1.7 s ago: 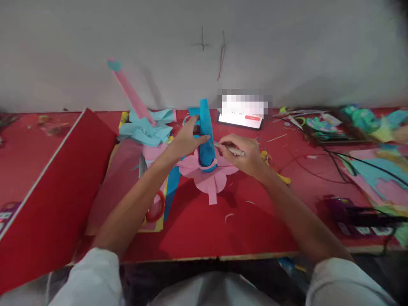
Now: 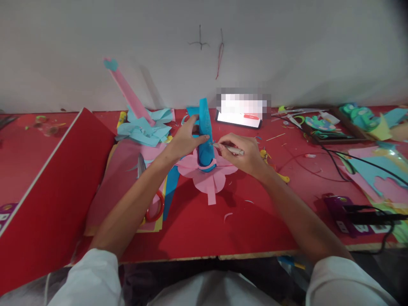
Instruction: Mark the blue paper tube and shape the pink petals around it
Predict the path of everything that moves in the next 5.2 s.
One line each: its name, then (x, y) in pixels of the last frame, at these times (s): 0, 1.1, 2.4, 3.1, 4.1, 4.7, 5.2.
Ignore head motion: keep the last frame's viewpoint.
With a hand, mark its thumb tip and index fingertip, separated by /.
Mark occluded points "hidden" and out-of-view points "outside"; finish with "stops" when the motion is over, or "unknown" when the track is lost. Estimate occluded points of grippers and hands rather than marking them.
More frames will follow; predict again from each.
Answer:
white pen: (229, 149) (229, 149) (223, 173) (229, 172) (229, 167) (230, 165) (256, 157)
left hand: (209, 138)/(207, 122) (209, 137)/(207, 122) (213, 135)/(210, 123) (213, 135)/(210, 125) (212, 135)/(210, 126) (212, 135)/(210, 127) (216, 133)/(216, 119)
right hand: (217, 146)/(218, 149) (218, 145)/(219, 149) (218, 172)/(212, 166) (223, 168)/(217, 166) (223, 167)/(218, 164) (223, 164)/(221, 162) (250, 153)/(247, 150)

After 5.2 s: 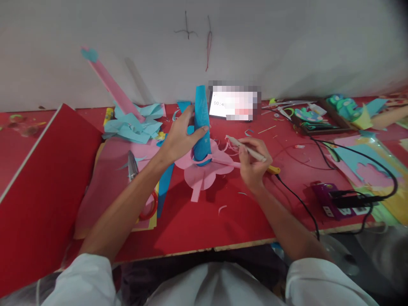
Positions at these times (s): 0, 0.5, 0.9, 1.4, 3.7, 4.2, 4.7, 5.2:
blue paper tube with pink petals: (202, 147) (193, 148) (193, 148) (193, 149) (206, 160) stops
white pen: (247, 150) (227, 159) (216, 164) (218, 167) (230, 166) (232, 164) (233, 166) (229, 168)
left hand: (207, 127)/(206, 113) (204, 116)/(198, 120) (204, 120)/(198, 120) (205, 116)/(197, 117) (211, 128)/(204, 128) (212, 127)/(204, 129) (209, 126)/(203, 128) (209, 128)/(206, 122)
right hand: (241, 145)/(238, 143) (222, 157)/(217, 155) (211, 164)/(205, 160) (212, 166)/(206, 163) (223, 162)/(220, 161) (223, 160)/(220, 159) (226, 161)/(222, 161) (221, 166)/(217, 164)

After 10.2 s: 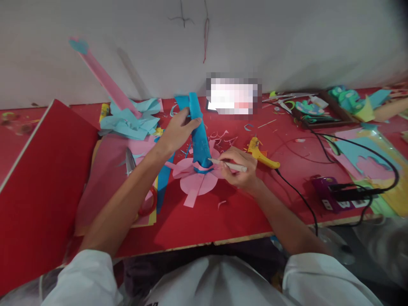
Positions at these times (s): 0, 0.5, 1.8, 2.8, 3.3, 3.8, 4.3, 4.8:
blue paper tube with pink petals: (201, 152) (201, 152) (200, 153) (207, 161) (202, 163) (198, 164) stops
white pen: (228, 165) (228, 162) (237, 144) (259, 134) (246, 121) (220, 114) (218, 115) (218, 119)
left hand: (201, 119)/(197, 121) (202, 119)/(197, 120) (200, 116)/(196, 118) (215, 116)/(210, 98) (201, 116)/(203, 102) (187, 110)/(195, 108) (186, 111)/(196, 109) (190, 112)/(196, 108)
right hand: (220, 162)/(217, 164) (220, 160)/(219, 163) (233, 141)/(230, 146) (254, 134)/(250, 130) (229, 120)/(225, 124) (203, 111)/(206, 116) (204, 113)/(207, 119) (202, 116)/(206, 122)

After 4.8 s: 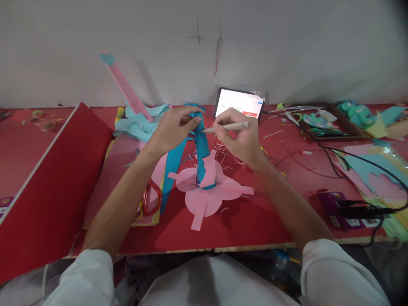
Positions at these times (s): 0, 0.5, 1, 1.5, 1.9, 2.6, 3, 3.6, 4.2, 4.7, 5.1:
blue paper tube with pink petals: (204, 169) (204, 169) (204, 169) (204, 169) (204, 169) (204, 168) (202, 163) (208, 161) stops
white pen: (226, 128) (227, 129) (227, 134) (224, 136) (228, 136) (233, 137) (274, 119) (231, 129) (220, 139) (219, 140) (219, 142)
left hand: (200, 119)/(205, 116) (200, 119)/(205, 117) (200, 119)/(205, 117) (200, 119)/(204, 116) (200, 119)/(204, 116) (203, 123)/(201, 117) (208, 114)/(206, 104) (200, 113)/(197, 115) (200, 114)/(196, 118) stops
right hand: (211, 124)/(214, 130) (215, 128)/(218, 133) (213, 133)/(217, 138) (212, 135)/(216, 140) (212, 136)/(218, 141) (218, 138)/(222, 144) (255, 113)/(252, 125) (214, 130)/(219, 134) (208, 140)/(212, 142) (206, 142)/(211, 145) (209, 144)/(214, 147)

